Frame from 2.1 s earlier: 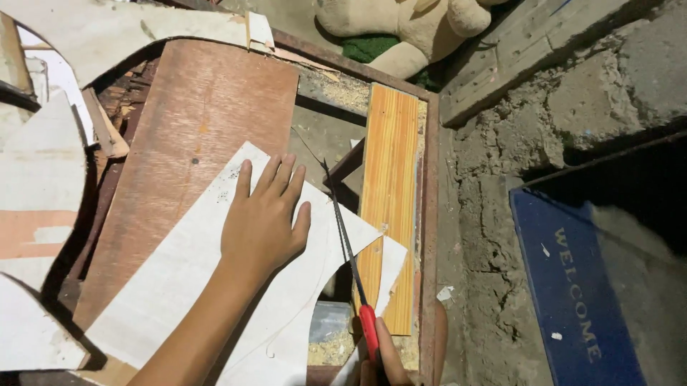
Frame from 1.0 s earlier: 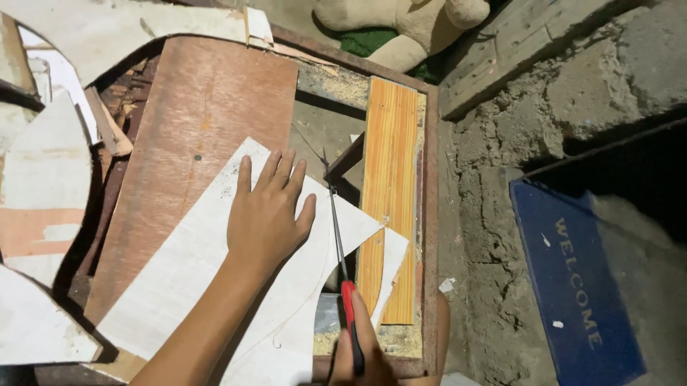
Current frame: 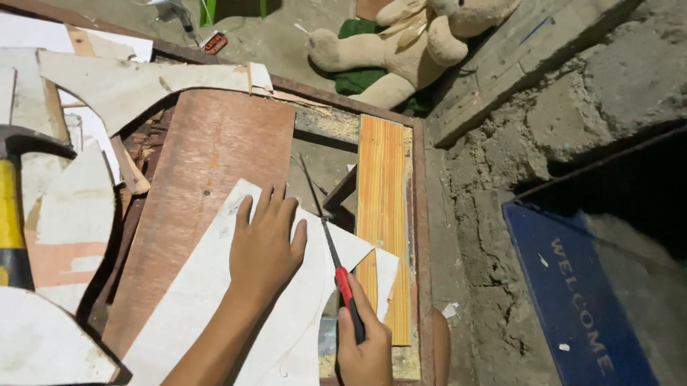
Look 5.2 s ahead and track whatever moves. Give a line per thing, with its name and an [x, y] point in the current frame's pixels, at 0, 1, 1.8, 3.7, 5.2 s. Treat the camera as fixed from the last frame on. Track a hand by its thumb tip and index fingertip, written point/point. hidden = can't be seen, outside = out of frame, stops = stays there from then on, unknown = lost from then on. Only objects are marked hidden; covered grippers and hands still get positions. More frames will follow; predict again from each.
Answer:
hand saw with red and black handle: [336, 261] [358, 306] [356, 299] [362, 315] hidden
left hand: [300, 220]/[295, 205] [292, 227]/[282, 185] [295, 225]/[282, 183] stops
right hand: [345, 307]/[349, 273] [371, 365]/[382, 321] [372, 355]/[372, 315] [369, 360]/[372, 319] unknown

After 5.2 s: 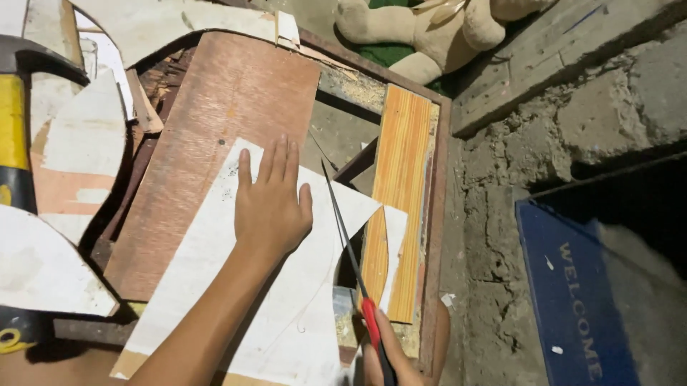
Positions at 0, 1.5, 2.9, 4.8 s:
white plywood sheet with leaf-shaped cutout: [270, 273] [283, 267] [293, 261] [300, 257]

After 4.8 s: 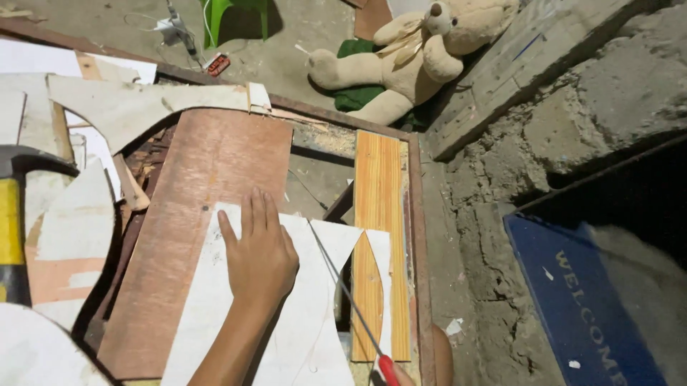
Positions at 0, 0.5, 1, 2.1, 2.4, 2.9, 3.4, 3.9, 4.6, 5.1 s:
hand saw with red and black handle: hidden [364, 333] [369, 331] [357, 297] [357, 300] [350, 294] [338, 280] [336, 276] [347, 293] [345, 288]
white plywood sheet with leaf-shaped cutout: [283, 311] [293, 319] [293, 320] [277, 310] [275, 303] [268, 298] [281, 301] [289, 306] [285, 307] [284, 305]
left hand: [280, 228]/[268, 196] [292, 244]/[285, 204] [293, 242]/[286, 201] [283, 239]/[275, 201] [286, 240]/[274, 200] [281, 239]/[272, 202] [284, 241]/[273, 204] [290, 237]/[274, 201] [292, 234]/[274, 202] [283, 230]/[270, 198]

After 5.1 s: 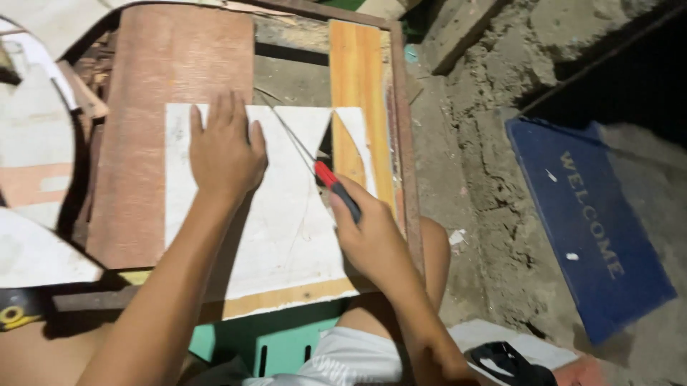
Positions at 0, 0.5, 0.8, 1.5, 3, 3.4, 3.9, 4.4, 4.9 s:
hand saw with red and black handle: [313, 159] [309, 156] [311, 157] [345, 198] [338, 180] [301, 140] [306, 139] [303, 145] [336, 178]
left hand: [256, 125]/[237, 93] [258, 122]/[236, 90] [262, 124]/[241, 94] [266, 138]/[245, 97] [270, 132]/[249, 96] [269, 133]/[246, 98] [269, 131]/[249, 96] [264, 132]/[242, 96] [272, 145]/[262, 104]
right hand: [335, 197]/[326, 178] [336, 196]/[325, 174] [332, 199]/[323, 175] [376, 248]/[367, 216] [363, 221]/[353, 202] [314, 172]/[308, 152] [321, 171]/[313, 155] [322, 176]/[315, 159] [364, 218]/[357, 195]

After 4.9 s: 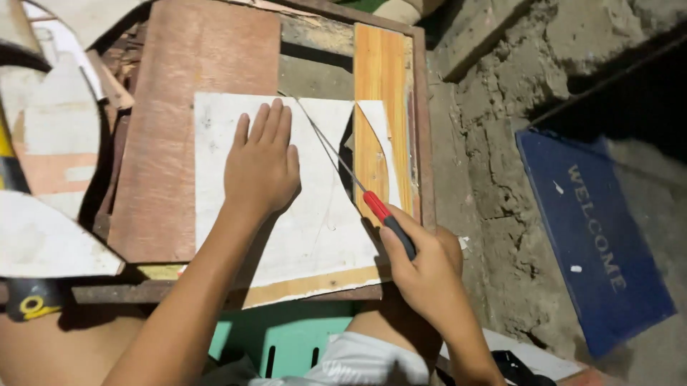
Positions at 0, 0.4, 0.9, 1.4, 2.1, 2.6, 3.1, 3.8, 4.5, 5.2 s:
hand saw with red and black handle: [361, 187] [340, 158] [337, 152] [335, 151] [372, 203] [329, 144] [329, 144] [407, 80] [406, 221] [349, 165]
white plywood sheet with leaf-shaped cutout: [294, 193] [296, 194] [297, 192] [298, 193] [298, 196] [299, 197] [299, 196] [303, 198] [303, 203] [306, 205]
left hand: [294, 150]/[286, 108] [296, 151]/[288, 114] [296, 150]/[289, 114] [292, 147]/[287, 111] [296, 149]/[290, 112] [298, 148]/[296, 113] [297, 147]/[294, 112] [288, 145]/[284, 112] [300, 155]/[297, 116] [304, 152]/[304, 120]
right hand: [388, 228]/[379, 204] [352, 192]/[348, 172] [349, 180]/[345, 167] [343, 180]/[338, 163] [400, 246]/[389, 219] [338, 175]/[338, 155] [342, 171]/[342, 156] [415, 149]/[415, 113] [445, 271]/[429, 228] [357, 195]/[351, 170]

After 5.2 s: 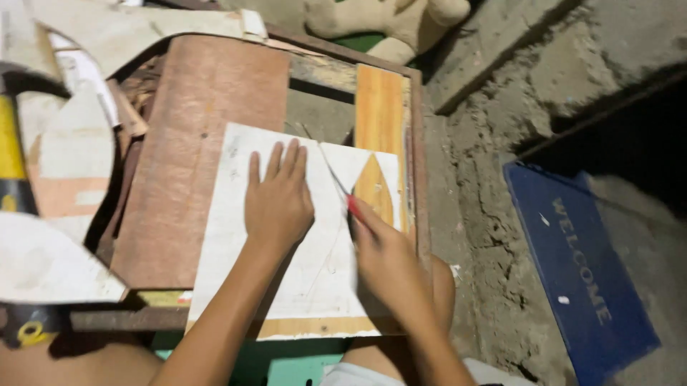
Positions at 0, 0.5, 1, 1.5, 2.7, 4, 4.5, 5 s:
hand saw with red and black handle: [348, 195] [329, 177] [326, 146] [373, 188] [337, 160] [330, 157] [376, 192] [329, 147]
white plywood sheet with leaf-shaped cutout: [303, 231] [298, 231] [294, 193] stops
left hand: [303, 180]/[305, 149] [296, 183]/[295, 149] [299, 168]/[297, 137] [301, 171]/[298, 134] [298, 166]/[296, 135] [299, 171]/[296, 139] [301, 168]/[295, 131] [300, 167]/[298, 136]
right hand: [354, 224]/[349, 200] [342, 207]/[336, 181] [338, 173]/[334, 151] [400, 234]/[393, 196] [351, 194]/[346, 169] [339, 181]/[332, 159] [404, 228]/[388, 194] [339, 176]/[336, 152]

